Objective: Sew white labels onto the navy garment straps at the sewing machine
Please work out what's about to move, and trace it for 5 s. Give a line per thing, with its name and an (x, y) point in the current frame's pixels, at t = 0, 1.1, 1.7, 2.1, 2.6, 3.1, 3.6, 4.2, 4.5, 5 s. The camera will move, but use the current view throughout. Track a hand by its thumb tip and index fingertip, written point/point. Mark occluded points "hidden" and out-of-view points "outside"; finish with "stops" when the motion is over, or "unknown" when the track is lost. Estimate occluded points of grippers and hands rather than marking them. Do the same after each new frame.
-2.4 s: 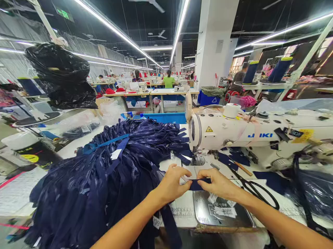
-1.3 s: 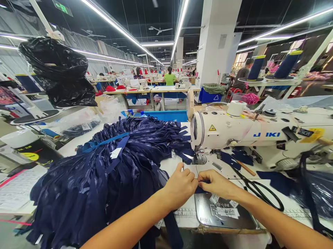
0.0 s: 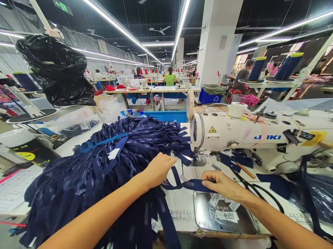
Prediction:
navy garment strap with small white label: (194, 185) (187, 171) (189, 163) (190, 167) (192, 166) (199, 171) (201, 168) stops
left hand: (163, 168)/(170, 171) (176, 174)/(180, 171) (179, 160)/(183, 162) (185, 166)/(185, 166) (191, 171)/(192, 169) (191, 176)/(194, 173) (195, 179)/(202, 174) (196, 174)/(200, 173) (196, 174)/(198, 170) (195, 168)/(196, 167)
right hand: (204, 184)/(208, 189) (197, 175)/(193, 178) (204, 168)/(198, 170) (204, 169)/(199, 173) (210, 167)/(203, 167) (207, 174)/(203, 173) (205, 174)/(203, 176) (206, 174)/(204, 176) (206, 172)/(203, 173) (205, 172)/(202, 173)

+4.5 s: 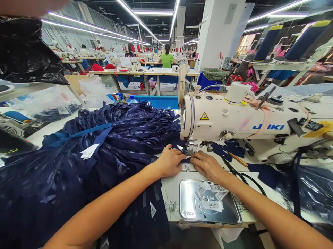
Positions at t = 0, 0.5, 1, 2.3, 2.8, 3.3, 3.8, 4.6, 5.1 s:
navy garment strap with small white label: (187, 159) (187, 157) (187, 158) (187, 158) (187, 157) (186, 156) (187, 156) (187, 152) (186, 150)
left hand: (183, 164)/(185, 160) (182, 159)/(184, 157) (181, 163)/(186, 158) (177, 161)/(184, 156) (179, 162)/(186, 158) (178, 159)/(182, 155) (178, 162)/(182, 161) (180, 160)/(186, 157) (181, 160)/(187, 156)
right hand: (193, 163)/(190, 164) (193, 162)/(190, 164) (195, 164)/(193, 164) (193, 161)/(190, 162) (193, 160)/(188, 159) (193, 161)/(188, 161) (192, 162)/(187, 161) (196, 157)/(190, 157) (195, 156)/(189, 157)

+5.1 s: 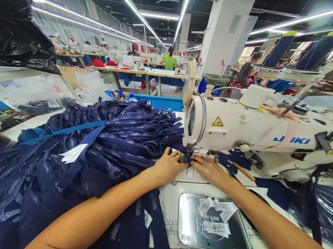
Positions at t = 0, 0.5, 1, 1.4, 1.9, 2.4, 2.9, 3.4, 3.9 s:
right hand: (198, 166)/(191, 166) (197, 165)/(191, 165) (196, 165)/(191, 166) (195, 165)/(190, 165) (196, 163)/(190, 164) (196, 162)/(190, 163) (196, 162)/(190, 162) (196, 161)/(189, 160) (196, 160)/(190, 159)

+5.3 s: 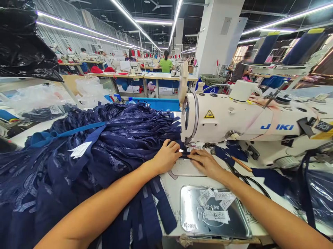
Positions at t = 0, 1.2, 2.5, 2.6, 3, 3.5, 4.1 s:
navy garment strap with small white label: (185, 154) (186, 153) (186, 153) (186, 152) (185, 152) (184, 149) (180, 143)
left hand: (177, 157)/(181, 157) (180, 158)/(184, 159) (181, 159)/(184, 158) (181, 159)/(184, 158) (180, 157)/(184, 156) (178, 153)/(184, 152) (175, 149)/(180, 147)
right hand: (193, 161)/(187, 157) (195, 162)/(187, 159) (195, 160)/(187, 159) (195, 161)/(187, 159) (195, 160)/(187, 157) (194, 157)/(187, 152) (195, 155)/(192, 151)

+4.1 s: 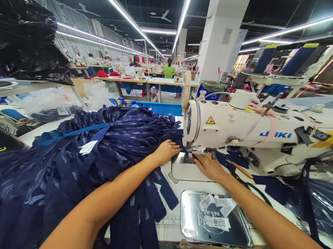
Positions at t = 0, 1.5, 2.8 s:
navy garment strap with small white label: (182, 147) (180, 161) (182, 164)
left hand: (176, 153)/(181, 151) (180, 170)/(182, 162) (175, 164)/(176, 161)
right hand: (196, 160)/(193, 155) (184, 167)/(183, 166) (182, 168)/(181, 169)

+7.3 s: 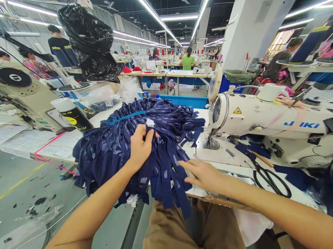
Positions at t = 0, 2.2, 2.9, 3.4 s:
navy garment strap with long white labels: (149, 129) (198, 156) stops
left hand: (154, 130)/(152, 131) (200, 163)/(201, 165) (199, 161)/(197, 161) (198, 160)/(196, 161)
right hand: (186, 179)/(179, 165) (291, 208)/(276, 194) (208, 152)/(213, 159) (208, 151)/(210, 159)

